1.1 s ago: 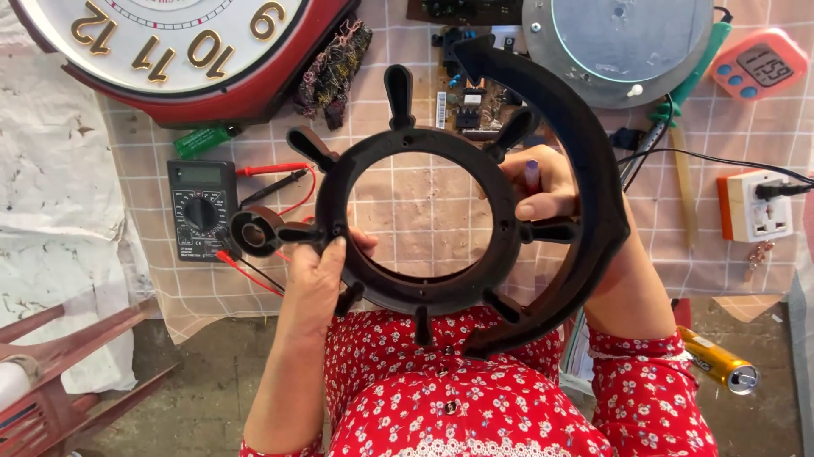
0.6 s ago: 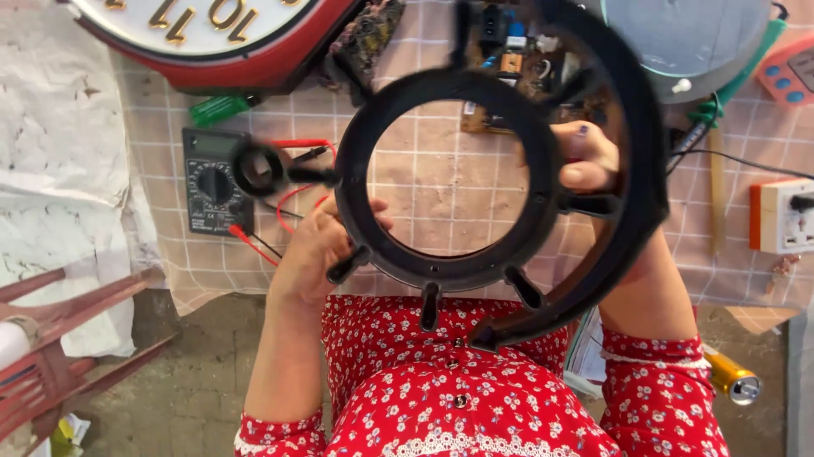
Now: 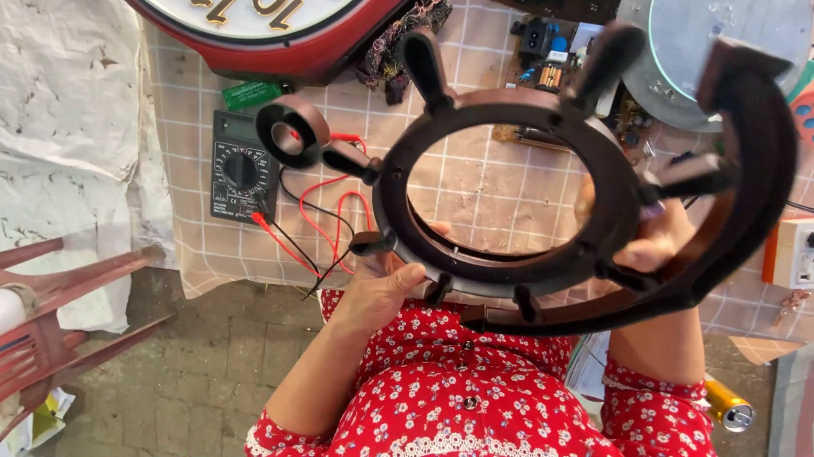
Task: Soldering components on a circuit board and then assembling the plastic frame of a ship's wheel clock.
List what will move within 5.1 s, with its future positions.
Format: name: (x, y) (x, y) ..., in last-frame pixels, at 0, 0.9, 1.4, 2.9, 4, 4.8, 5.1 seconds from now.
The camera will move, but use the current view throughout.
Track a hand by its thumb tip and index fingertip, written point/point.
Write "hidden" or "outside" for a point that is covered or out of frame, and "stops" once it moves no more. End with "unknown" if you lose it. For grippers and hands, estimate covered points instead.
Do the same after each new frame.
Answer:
black ship's wheel and anchor clock frame: (524, 197) (523, 220) (543, 198) (481, 201) (471, 214) (483, 220) (481, 216)
small screwdriver with purple cap: (651, 209) hidden hidden hidden (562, 272) (577, 276) (581, 253)
left hand: (426, 266)/(430, 230) (427, 263)/(425, 229) (437, 266)/(443, 248) (394, 231)/(410, 226) (457, 139)/(439, 124) (463, 140)/(454, 117) (415, 174)/(415, 140)
right hand: (617, 253)/(585, 203) (619, 292)/(593, 249) (628, 273)/(594, 230) (632, 197)/(628, 169) (521, 264)/(527, 255) (538, 258)/(533, 238) (549, 228)/(548, 210)

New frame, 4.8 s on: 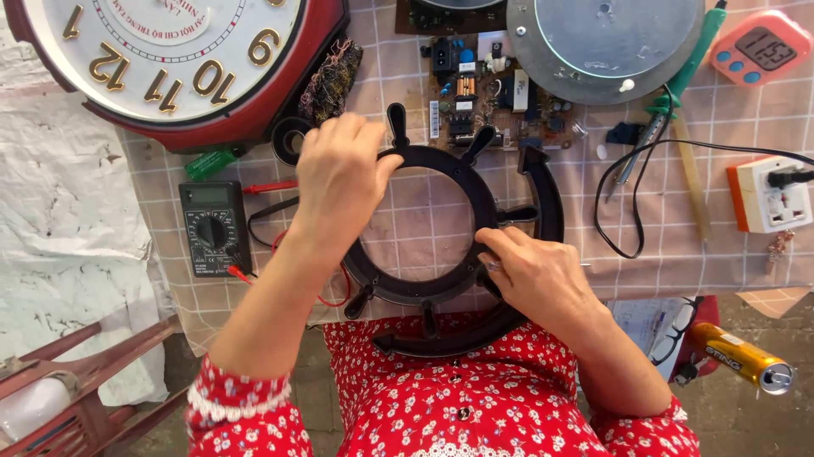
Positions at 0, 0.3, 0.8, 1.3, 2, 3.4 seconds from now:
black ship's wheel and anchor clock frame: (430, 231) (426, 228) (422, 223) (421, 224) (426, 225) (464, 233)
small screwdriver with purple cap: (529, 265) (523, 243) (522, 233) (540, 231) (571, 227) (637, 252)
left hand: (392, 163)/(377, 145) (359, 202)/(346, 173) (356, 178)/(356, 180) (315, 209)/(317, 206) (396, 188)/(391, 160) outside
right hand: (489, 255)/(482, 238) (489, 226)/(485, 209) (481, 222)/(481, 208) (492, 219)/(483, 200) (544, 211)/(533, 195) (656, 250)/(628, 233)

